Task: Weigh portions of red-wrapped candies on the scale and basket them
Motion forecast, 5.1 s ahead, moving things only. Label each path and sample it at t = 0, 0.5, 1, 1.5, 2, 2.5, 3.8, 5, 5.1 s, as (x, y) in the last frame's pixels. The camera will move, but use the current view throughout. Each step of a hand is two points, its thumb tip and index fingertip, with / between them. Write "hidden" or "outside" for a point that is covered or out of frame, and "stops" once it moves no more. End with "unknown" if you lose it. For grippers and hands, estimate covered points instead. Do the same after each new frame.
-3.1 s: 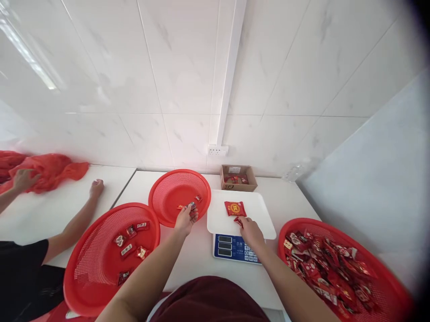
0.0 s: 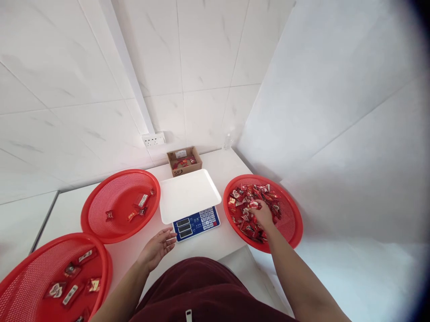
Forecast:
handful of red-and-white candies: (254, 206) (208, 194) (191, 195) stops
left hand: (171, 231)/(172, 229) (167, 233)/(169, 232) (158, 236)/(160, 235) (146, 219)/(146, 219) (161, 228)/(163, 226) (168, 229)/(169, 227) (171, 234)/(171, 233) (170, 236)/(171, 234) (174, 233)/(174, 232)
right hand: (250, 207)/(252, 200) (203, 196)/(205, 188) (195, 191)/(196, 188) (199, 192)/(198, 191) (211, 193)/(210, 188) (236, 211)/(242, 204) (232, 216)/(232, 211) (232, 198)/(233, 200) (227, 195)/(228, 198)

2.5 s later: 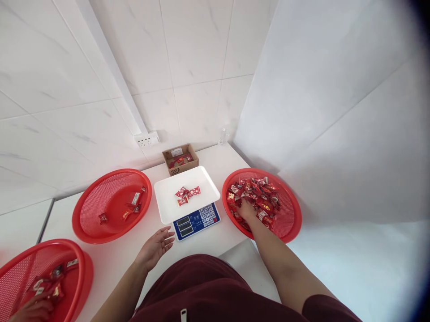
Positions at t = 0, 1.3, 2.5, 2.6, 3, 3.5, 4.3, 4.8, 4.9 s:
handful of red-wrapped candies: hidden hidden (234, 208) (228, 207) (194, 230) (192, 220) (190, 207) stops
left hand: (168, 229)/(169, 228) (171, 235)/(172, 234) (171, 236)/(171, 235) (174, 234)/(175, 232) (187, 219)/(185, 219) (193, 222)/(194, 223) (180, 229)/(178, 231) (177, 232)/(176, 233) (177, 232)/(176, 234)
right hand: (236, 206)/(241, 199) (232, 211)/(232, 206) (231, 194)/(232, 196) (225, 192)/(226, 194) (187, 215)/(186, 220) unknown

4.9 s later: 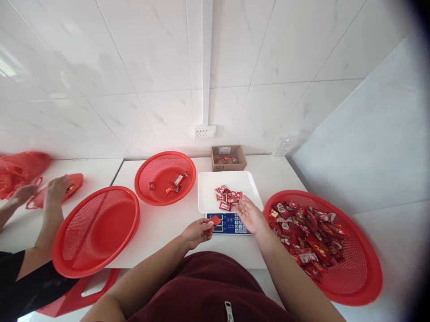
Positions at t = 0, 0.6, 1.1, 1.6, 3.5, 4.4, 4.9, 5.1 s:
small red plastic basket: (165, 178) (165, 178) (165, 178) (165, 178) (134, 171) (170, 180) stops
large red mesh basket: (97, 231) (97, 231) (97, 231) (97, 231) (97, 231) (97, 231) (93, 253) (92, 241)
flat red candy packet: (215, 220) (209, 221) (215, 204) stops
left hand: (215, 222)/(212, 223) (209, 225)/(206, 225) (213, 219)/(210, 215) (189, 221)/(189, 223) (133, 197)/(146, 193) (173, 214)/(183, 201) (141, 224)/(147, 203) (142, 213)/(145, 195)
right hand: (240, 201)/(244, 196) (253, 220)/(255, 216) (253, 221)/(254, 216) (247, 221)/(248, 217) (272, 229)/(268, 229) (241, 205)/(240, 196) (234, 200)/(231, 192) (238, 200)/(234, 196)

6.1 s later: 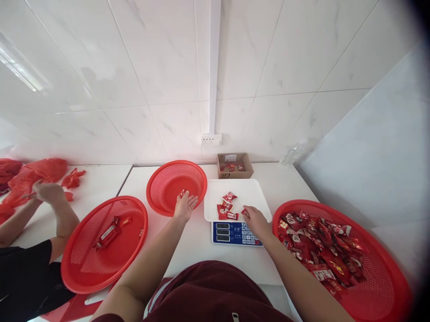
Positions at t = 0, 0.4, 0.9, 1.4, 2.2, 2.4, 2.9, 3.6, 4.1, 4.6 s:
few red-and-white candies: (182, 194) (167, 184) (167, 184) (167, 184) (167, 184) (167, 184) (167, 184) (167, 184) hidden hidden
bunch of small red candies: (229, 206) (229, 211) (238, 210) (226, 194) (231, 202) (232, 204) (230, 213) (216, 220) (179, 182) (179, 182)
left hand: (188, 191)/(185, 190) (218, 220)/(227, 215) (220, 214)/(220, 213) (203, 200)/(204, 199) (203, 217)/(204, 215) (216, 222)/(215, 217) (229, 207)/(228, 208) (217, 216)/(219, 219) (178, 180)/(183, 182) (223, 215)/(227, 212)
right hand: (246, 214)/(242, 206) (236, 215)/(228, 208) (237, 212)/(235, 207) (227, 187)/(223, 187) (230, 205)/(230, 199) (230, 204)/(232, 202) (226, 210)/(225, 210) (218, 212)/(214, 214) (281, 221)/(275, 217) (283, 228)/(283, 214)

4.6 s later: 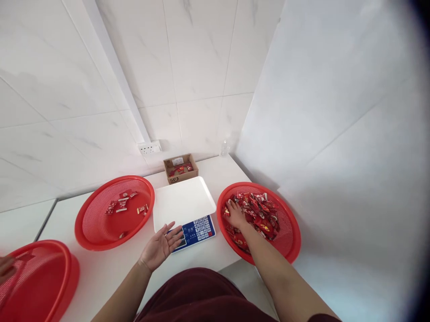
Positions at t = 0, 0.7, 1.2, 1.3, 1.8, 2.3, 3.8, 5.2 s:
handful of red and pink candies: hidden hidden (233, 212) (239, 210) (235, 218) (197, 221) (185, 207) (185, 207)
left hand: (168, 226)/(174, 221) (189, 229)/(193, 224) (186, 231)/(190, 227) (188, 230)/(192, 225) (195, 228)/(199, 224) (179, 213)/(185, 213) (182, 241)/(182, 239) (191, 240)/(191, 234)
right hand: (227, 215)/(226, 202) (237, 219)/(230, 208) (233, 212)/(233, 210) (238, 212)/(237, 210) (230, 212)/(228, 211) (197, 210)/(195, 211) (231, 232)/(233, 216) (199, 239)/(198, 225)

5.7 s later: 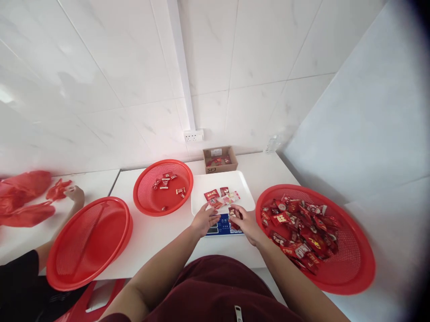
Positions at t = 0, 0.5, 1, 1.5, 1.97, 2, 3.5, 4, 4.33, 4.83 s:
handful of dark red candies: (234, 215) (232, 205) (241, 216) (224, 203) stops
left hand: (216, 205)/(211, 203) (214, 216)/(207, 211) (210, 229)/(208, 227) (211, 231)/(209, 229) (210, 237)/(208, 236) (211, 238)/(209, 236) unknown
right hand: (231, 217)/(230, 206) (228, 204)/(230, 192) (236, 216)/(239, 204) (236, 207)/(238, 198) (280, 235)/(280, 231) (279, 236)/(279, 232) (262, 228)/(261, 226) stops

